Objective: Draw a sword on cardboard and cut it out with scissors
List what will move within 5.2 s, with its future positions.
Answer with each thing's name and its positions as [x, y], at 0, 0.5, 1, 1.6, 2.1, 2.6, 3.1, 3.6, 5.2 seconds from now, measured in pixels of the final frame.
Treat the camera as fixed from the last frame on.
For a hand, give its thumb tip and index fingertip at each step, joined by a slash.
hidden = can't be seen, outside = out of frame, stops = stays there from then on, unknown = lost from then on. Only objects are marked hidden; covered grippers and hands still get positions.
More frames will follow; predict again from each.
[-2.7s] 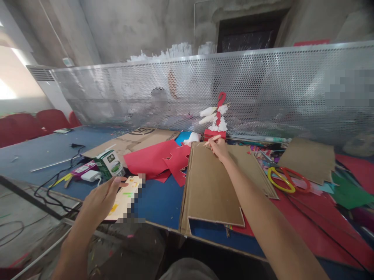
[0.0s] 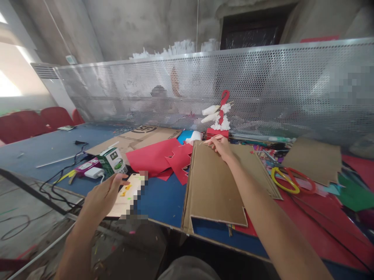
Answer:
right hand: [211, 139]/[210, 141] [211, 139]/[211, 141] [211, 139]/[211, 141] [208, 140]/[208, 140] [210, 139]/[210, 142] [212, 140]/[211, 143] [212, 139]/[212, 140] [212, 140]/[213, 142] [215, 144]/[215, 147]

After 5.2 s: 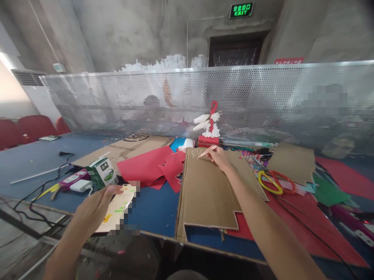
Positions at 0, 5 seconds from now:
right hand: [207, 151]/[207, 154] [200, 151]/[198, 154]

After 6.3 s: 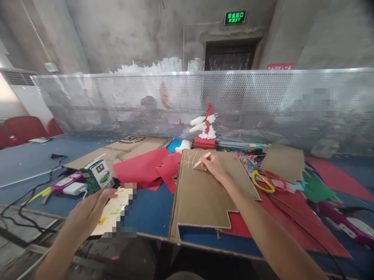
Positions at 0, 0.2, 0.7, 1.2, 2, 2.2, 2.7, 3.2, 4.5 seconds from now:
pale peach marker pen: [202, 160] [202, 160] [193, 161] [188, 163] [194, 162] [194, 162] [203, 160] [205, 160] [197, 161]
right hand: [200, 159]/[201, 162] [200, 158]/[201, 161] [192, 159]/[191, 162] [187, 165]/[183, 169] [192, 161]/[191, 164] [192, 161]/[192, 164] [201, 159]/[204, 162] [203, 159]/[207, 161] [195, 160]/[194, 163]

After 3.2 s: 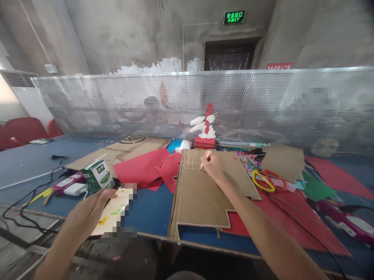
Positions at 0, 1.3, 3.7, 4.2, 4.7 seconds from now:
pale peach marker pen: [205, 160] [197, 161] [203, 167] [203, 169] [206, 170]
right hand: [203, 159]/[207, 161] [195, 160]/[194, 163] [199, 168]/[197, 169] [197, 170]/[198, 171] [202, 169]/[203, 173]

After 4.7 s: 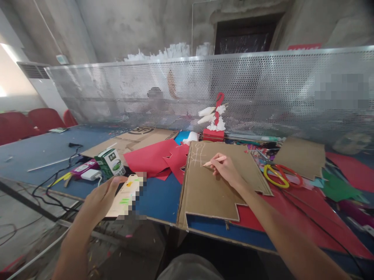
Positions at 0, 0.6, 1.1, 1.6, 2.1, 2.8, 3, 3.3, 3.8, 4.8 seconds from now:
pale peach marker pen: [214, 162] [214, 163] [215, 164] [209, 163] [207, 167] [209, 162] [213, 166] [214, 170] stops
right hand: [210, 161]/[211, 165] [211, 161]/[213, 165] [210, 164]/[212, 167] [206, 162]/[207, 165] [203, 166]/[202, 169] [205, 162]/[201, 162] [206, 167]/[204, 170] [209, 171]/[206, 173] [209, 174]/[207, 177] [210, 171]/[212, 175]

